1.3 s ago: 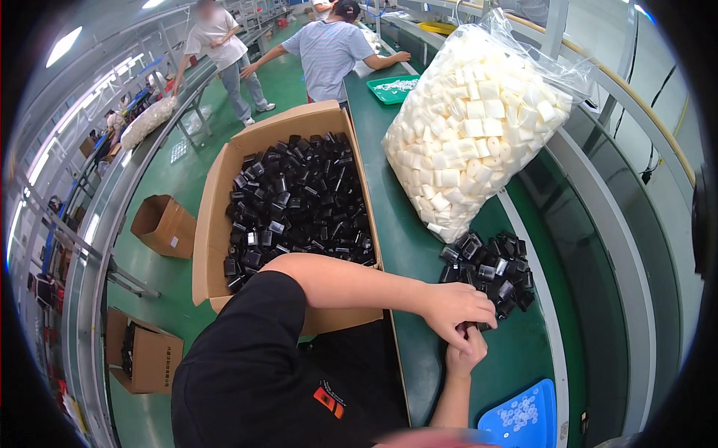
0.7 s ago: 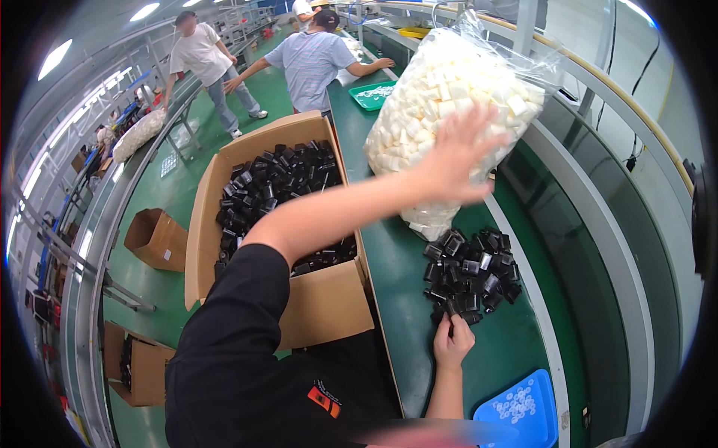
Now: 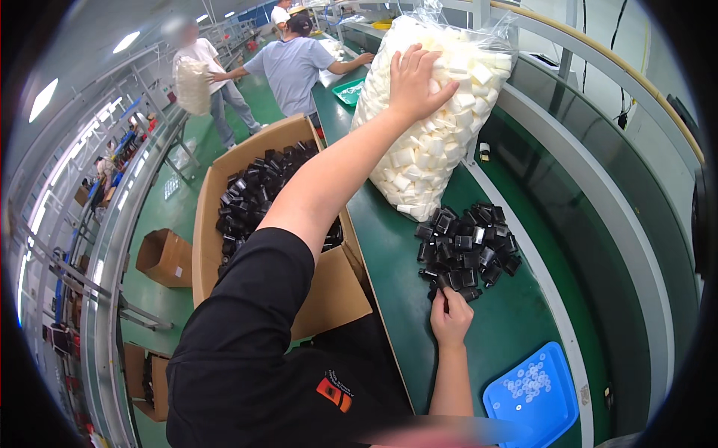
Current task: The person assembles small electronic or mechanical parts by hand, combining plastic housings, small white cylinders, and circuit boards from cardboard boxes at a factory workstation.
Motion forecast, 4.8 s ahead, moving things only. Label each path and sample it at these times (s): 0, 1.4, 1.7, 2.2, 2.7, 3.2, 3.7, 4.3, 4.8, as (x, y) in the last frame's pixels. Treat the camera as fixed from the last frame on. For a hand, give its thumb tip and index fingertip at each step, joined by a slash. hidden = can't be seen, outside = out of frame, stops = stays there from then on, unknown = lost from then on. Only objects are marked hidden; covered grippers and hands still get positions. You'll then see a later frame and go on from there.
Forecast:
dark translucent plastic housing: hidden hidden (453, 283) (442, 238) (449, 254) (451, 255) (451, 251) (450, 266) (460, 249)
white cylinder and circuit board assembly: (484, 150) (484, 150) (484, 150) (484, 150) (484, 150) (484, 150) (484, 150) (528, 172) (525, 204)
left hand: (458, 89)/(439, 56) (451, 309)/(484, 281) (453, 292)/(465, 285) (451, 222)/(452, 244) (461, 236)/(458, 257) (460, 235)/(459, 257) (448, 241)/(454, 254) (452, 255)/(461, 269) (455, 239)/(471, 244)
right hand: (442, 292)/(444, 290) (446, 297)/(453, 292) (453, 298)/(469, 285) (479, 304)/(478, 305) (480, 311)/(476, 311) (483, 314)/(478, 314) (513, 234)/(513, 231) (510, 199)/(522, 202) (520, 245)/(533, 237)

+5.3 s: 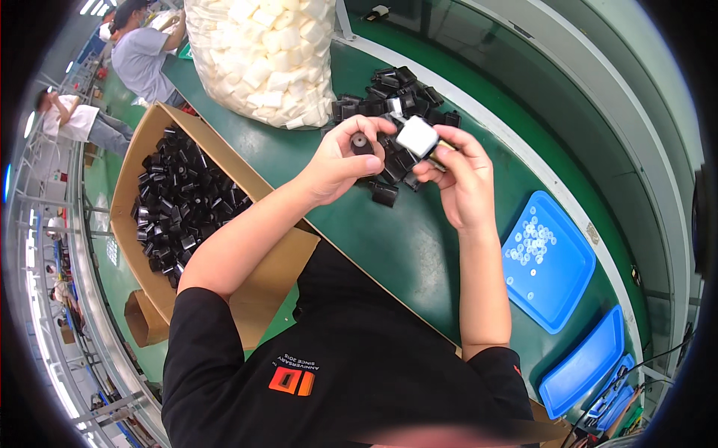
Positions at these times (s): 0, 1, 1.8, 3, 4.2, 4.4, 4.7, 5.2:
dark translucent plastic housing: (361, 144) (370, 152) (393, 159) (428, 168) (442, 206) stops
white cylinder and circuit board assembly: (423, 140) (433, 144) (402, 160) (409, 165) hidden hidden hidden hidden
left hand: (371, 152)/(371, 140) (387, 176)/(380, 145) (398, 177)/(405, 149) (415, 203)/(427, 145) (438, 228)/(447, 175) stops
right hand: (442, 147)/(435, 129) (436, 154)/(444, 133) (425, 171)/(429, 153) (451, 168)/(447, 147) (458, 174)/(425, 169) (454, 179)/(423, 168) (457, 168)/(426, 164) (450, 183)/(425, 166)

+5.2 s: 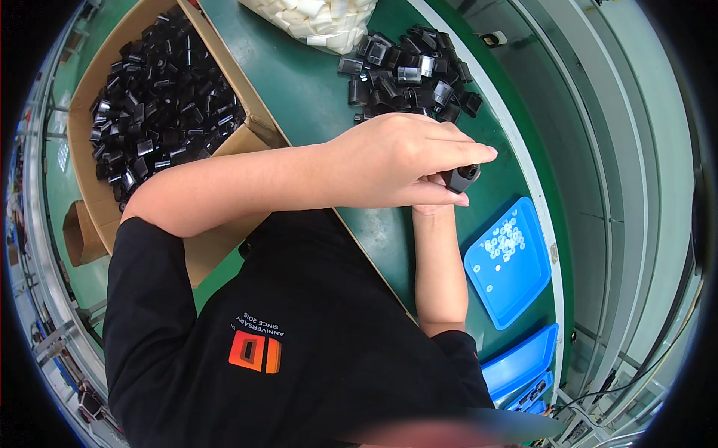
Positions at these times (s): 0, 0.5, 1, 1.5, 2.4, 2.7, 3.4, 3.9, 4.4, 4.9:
dark translucent plastic housing: (461, 177) (442, 154) (419, 93) (430, 124) (446, 133) (453, 163) (459, 175) (463, 176) (460, 179) (438, 146)
white cylinder and circuit board assembly: hidden hidden (510, 167) (480, 154) (467, 139) hidden hidden hidden hidden hidden
left hand: (459, 198)/(493, 155) (440, 173)/(474, 145) (396, 128)/(436, 67) (419, 144)/(456, 114) (436, 159)/(469, 109) (445, 179)/(482, 142) (453, 190)/(485, 154) (455, 191)/(487, 152) (453, 200)/(495, 161) (435, 161)/(471, 127)
right hand: (468, 162)/(447, 135) (466, 154)/(464, 126) (508, 173)/(523, 154) (477, 162)/(488, 142) (466, 142)/(469, 118) (457, 156)/(449, 133) (475, 143)/(446, 133) (479, 146)/(447, 132) (476, 152)/(454, 150) (479, 147)/(465, 104)

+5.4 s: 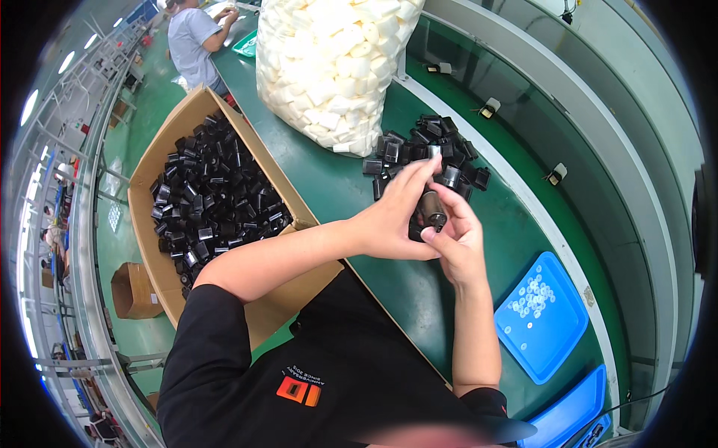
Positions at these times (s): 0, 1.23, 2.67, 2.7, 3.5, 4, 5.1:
dark translucent plastic housing: (431, 208) (447, 197) (449, 207) (451, 208) (594, 228) hidden (604, 312)
white cylinder and circuit board assembly: hidden (429, 193) (432, 190) (433, 191) (588, 217) hidden hidden
white cylinder and circuit board assembly: (556, 174) (556, 174) (556, 174) (556, 174) (583, 214) (591, 229) (497, 233)
white cylinder and circuit board assembly: (490, 108) (490, 108) (490, 108) (490, 108) (490, 108) (490, 108) (559, 174)
left hand: (431, 245)/(443, 167) (431, 212)/(441, 172) (426, 195)/(422, 185) (425, 193)/(421, 187) (418, 190)/(428, 172) (417, 192)/(430, 182) (252, 158)/(254, 150)
right hand: (423, 234)/(434, 185) (481, 201)/(447, 182) (475, 212)/(450, 180) (473, 212)/(450, 180) (584, 227)/(592, 217) (590, 230)/(598, 237) (557, 163)/(563, 173)

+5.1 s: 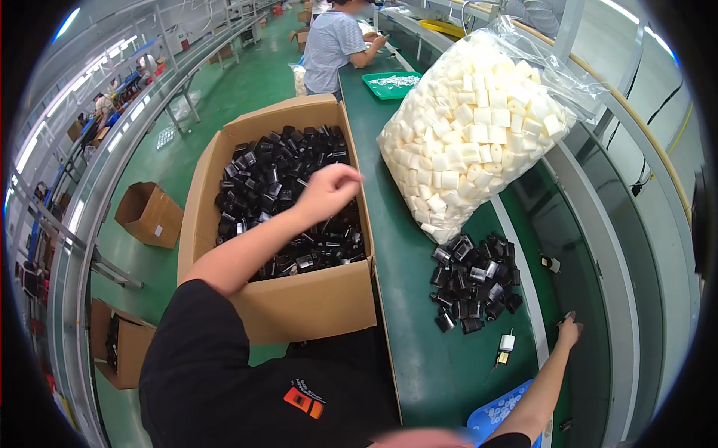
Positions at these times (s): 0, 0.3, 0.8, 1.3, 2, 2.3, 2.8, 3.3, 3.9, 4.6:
white cylinder and circuit board assembly: (569, 317) (568, 316) (569, 358) (554, 352) (559, 338) (545, 334) (542, 348) (525, 335) (516, 322) hidden
dark translucent plastic housing: hidden hidden hidden hidden (300, 138) (379, 181) (503, 308) (496, 321) (496, 316) (493, 340)
left hand: (354, 191)/(358, 185) (320, 244)/(322, 222) (313, 262)/(322, 249) (319, 225)/(319, 218) (308, 144)/(298, 142) (368, 185)/(372, 167) (480, 306)/(495, 303) (465, 323)/(498, 311) (474, 325)/(505, 308) (488, 355)/(516, 332)
right hand: (570, 308)/(571, 318) (565, 309)/(573, 312) (576, 357)/(574, 345) (568, 358)/(573, 343) (563, 358)/(573, 339) (536, 356)/(556, 342) (499, 350)/(518, 339) (493, 336)/(505, 327) (495, 325)/(506, 312) (500, 336)/(498, 325)

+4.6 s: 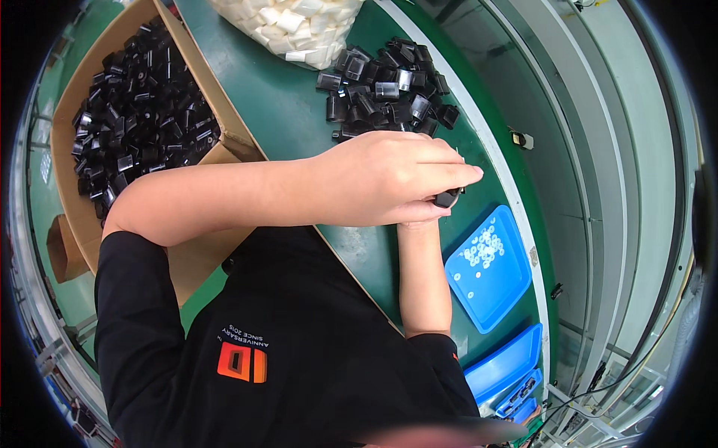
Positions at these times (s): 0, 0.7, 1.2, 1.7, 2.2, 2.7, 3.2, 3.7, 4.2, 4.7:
white cylinder and circuit board assembly: (459, 175) (459, 175) (459, 175) (459, 175) (459, 175) (459, 175) (459, 175) (459, 172) (466, 175) (537, 175)
dark translucent plastic housing: (447, 198) (448, 203) (446, 190) (456, 154) (433, 150) (431, 138) (511, 139) (531, 168) stops
left hand: (444, 212)/(479, 174) (446, 217)/(480, 182) (440, 205)/(470, 169) (409, 181)/(437, 74) (427, 201)/(435, 98) (430, 181)/(422, 97) (412, 179)/(441, 126) (164, 70)/(170, 59) (179, 92)/(188, 73) (128, 59)/(134, 54)
right hand: (453, 175)/(446, 160) (463, 179)/(448, 165) (467, 178)/(450, 145) (405, 174)/(426, 113) (414, 174)/(428, 123) (429, 155)/(440, 119) (513, 144)/(521, 139) (463, 167)/(469, 166) (465, 178)/(474, 163) (530, 173)/(529, 153)

